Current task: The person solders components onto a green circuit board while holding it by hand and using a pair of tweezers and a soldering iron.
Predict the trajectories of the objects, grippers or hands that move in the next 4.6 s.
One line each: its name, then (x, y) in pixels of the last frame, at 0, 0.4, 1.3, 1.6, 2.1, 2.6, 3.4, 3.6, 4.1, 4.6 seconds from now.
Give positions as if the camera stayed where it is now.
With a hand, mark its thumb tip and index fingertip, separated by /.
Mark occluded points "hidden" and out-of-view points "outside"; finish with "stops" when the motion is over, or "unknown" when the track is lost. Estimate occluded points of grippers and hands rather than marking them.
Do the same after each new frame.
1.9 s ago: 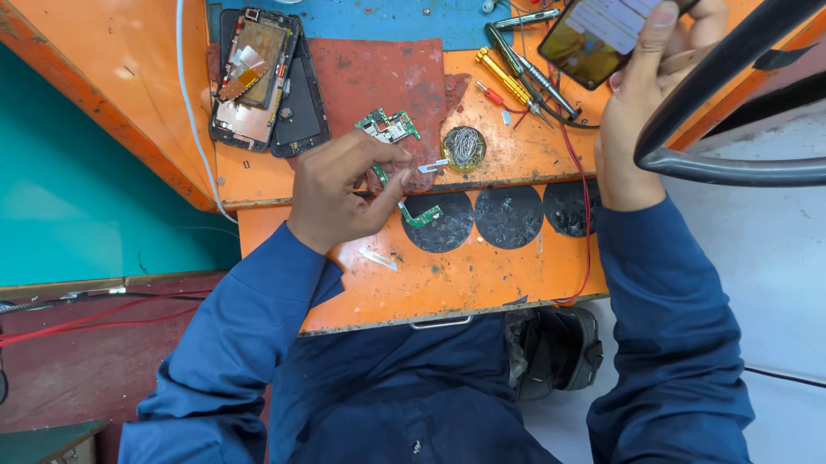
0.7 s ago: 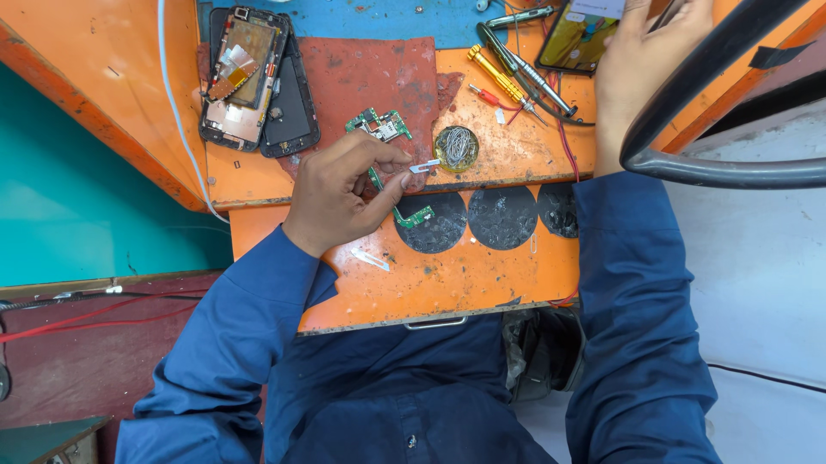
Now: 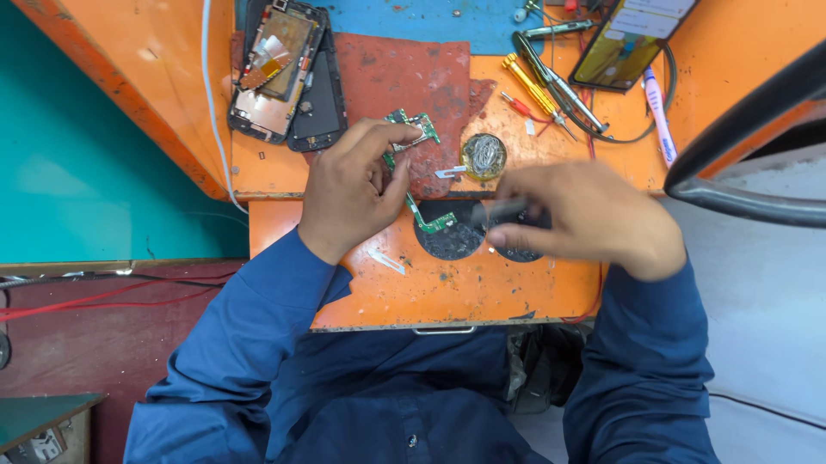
green circuit board: (409, 131) (409, 137) (404, 136) (402, 138) (402, 138) (402, 138) (402, 138) (402, 138) (405, 151) (413, 164)
metal tweezers: (497, 213) (489, 248) (457, 226) stops
SIM card reader flex module: (413, 131) (404, 137) (406, 128) (407, 126) (415, 143) hidden hidden hidden (246, 100) (246, 100)
disassembled phone frame: (277, 70) (277, 70) (277, 70) (277, 70) (277, 70) (277, 70) (277, 70) (253, 73) (247, 89) (247, 89)
left hand: (406, 166)/(414, 135) (401, 170)/(400, 122) (385, 118)/(393, 86) (394, 132)/(389, 102) (399, 152)/(395, 118) (379, 162)/(390, 139) (338, 115)/(311, 70) (335, 118)/(325, 66) (374, 147)/(381, 93) (399, 170)/(400, 109)
right hand: (498, 241)/(513, 209) (511, 256)/(493, 238) (434, 161)/(442, 109) (436, 158)/(448, 111) (438, 159)/(446, 129) (458, 179)/(470, 141) (442, 168)/(445, 124) (433, 175)/(434, 123) (429, 171)/(429, 132) (444, 184)/(446, 157)

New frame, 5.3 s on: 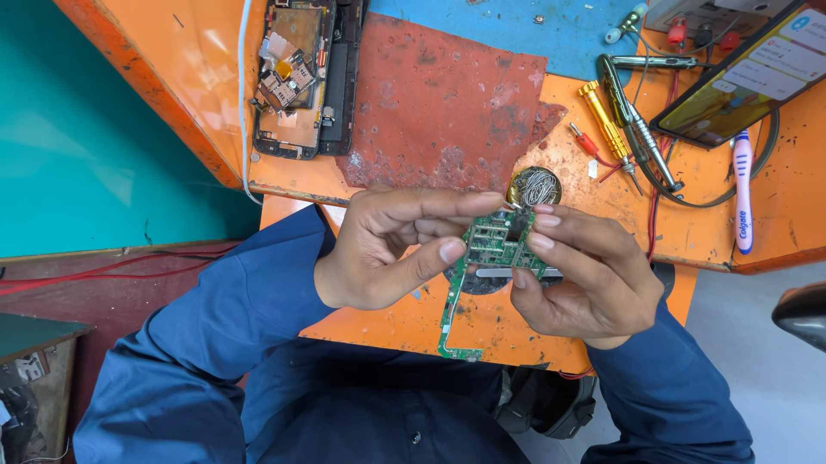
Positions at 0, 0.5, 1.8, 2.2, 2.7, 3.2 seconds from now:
green circuit board: (501, 242) (501, 250) (500, 268) (501, 275) (500, 266) (490, 233)
left hand: (455, 245)/(483, 202) (453, 255)/(486, 208) (453, 263)/(488, 237) unknown
right hand: (519, 256)/(539, 235) (515, 266)/(541, 247) (516, 290)/(541, 285) (514, 287)/(538, 292) (512, 288)/(536, 285) (496, 293)/(534, 262)

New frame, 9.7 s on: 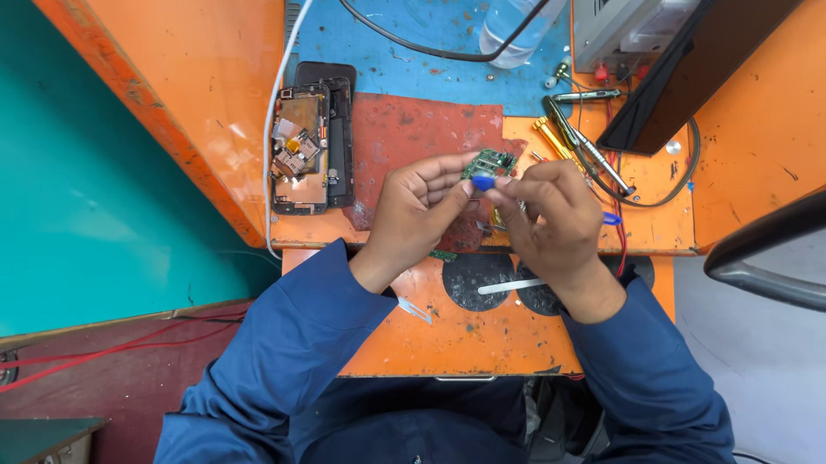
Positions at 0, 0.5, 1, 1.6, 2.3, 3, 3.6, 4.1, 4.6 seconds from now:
green circuit board: (488, 168) (491, 179) (503, 193) (496, 182) (507, 200) (522, 233) (521, 242) stops
blue and white toothbrush: (549, 201) (567, 196) (590, 190) (573, 205) (588, 218) (597, 248) (593, 255) stops
left hand: (467, 182)/(476, 150) (467, 198)/(480, 165) (476, 209)/(489, 173) (471, 204)/(482, 164) (474, 222)/(485, 176) (479, 249)/(503, 205) (474, 243)/(501, 212) (474, 244)/(495, 215) (473, 255)/(495, 225)
right hand: (492, 190)/(505, 186) (510, 178)/(524, 175) (520, 187)/(530, 173) (507, 205)/(517, 202) (501, 229)/(549, 192) (517, 265)/(567, 230) (509, 284)/(580, 244) (516, 279)/(576, 238) (509, 284)/(574, 234)

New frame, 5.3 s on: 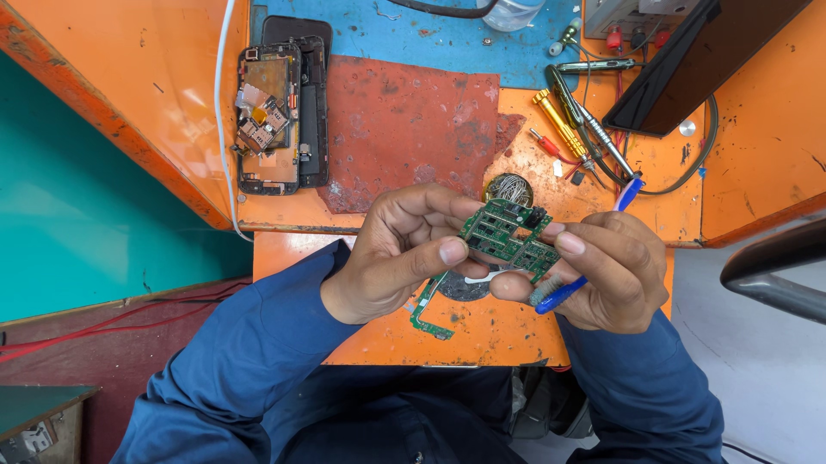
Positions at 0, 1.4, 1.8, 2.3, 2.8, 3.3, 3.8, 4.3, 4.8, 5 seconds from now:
green circuit board: (508, 237) (510, 227) (508, 222) (507, 217) (508, 215) (510, 214) (512, 207) (511, 199) (510, 190) (503, 163)
blue and white toothbrush: (591, 254) (590, 247) (588, 245) (581, 239) (582, 239) (584, 241) (583, 245) (583, 248) (584, 247) (582, 237)
left hand: (456, 242)/(482, 211) (449, 241)/(475, 216) (451, 235)/(473, 210) (454, 240)/(469, 211) (452, 239)/(469, 210) (453, 240)/(470, 211) (450, 221)/(474, 188) (446, 218)/(468, 190) (450, 214)/(473, 189) (459, 209)/(476, 191)
right hand: (528, 252)/(573, 235) (498, 269)/(573, 222) (497, 246)/(568, 218) (499, 240)/(560, 201) (501, 237)/(562, 201) (502, 236)/(562, 200) (504, 262)/(570, 203) (506, 232)/(567, 195) (516, 220)/(565, 193) (515, 199)/(562, 184)

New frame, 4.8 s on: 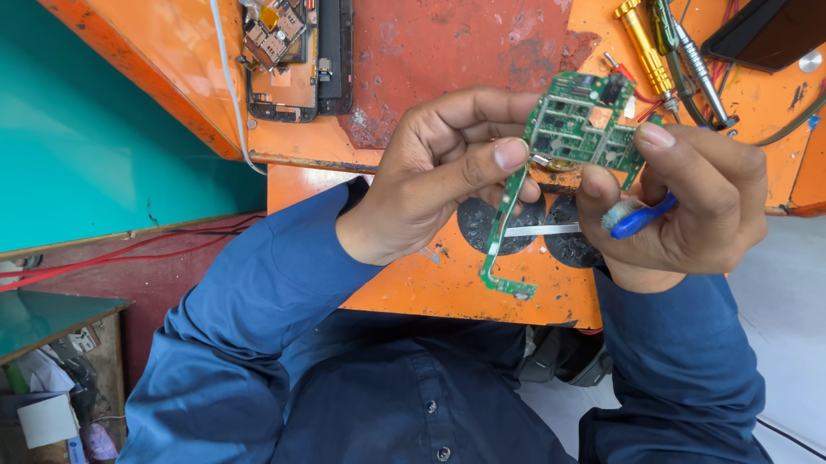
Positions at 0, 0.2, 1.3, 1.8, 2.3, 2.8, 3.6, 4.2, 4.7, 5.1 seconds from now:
green circuit board: (583, 126) (580, 90) outside (519, 13) (499, 14) outside outside outside outside outside
blue and white toothbrush: (665, 204) (667, 191) (621, 183) (628, 187) (628, 192) (650, 163) (605, 186) (589, 179) (585, 180) (580, 183)
left hand: (507, 151)/(536, 121) (518, 146)/(538, 126) (456, 58)/(473, 38) (472, 76)/(493, 64) (459, 73)/(479, 58) (434, 44)/(448, 23) (439, 58)/(452, 26) (456, 72)/(460, 38) (453, 76)/(458, 36) (458, 83)/(456, 32)
right hand: (580, 165)/(655, 134) (584, 139)/(655, 121) (534, 198)/(518, 191) (526, 218)/(534, 217) (526, 209)/(530, 226) (599, 99)/(614, 99) (496, 197)/(525, 177) (498, 160)/(503, 166) (487, 166)/(509, 161) (488, 165)/(503, 163)

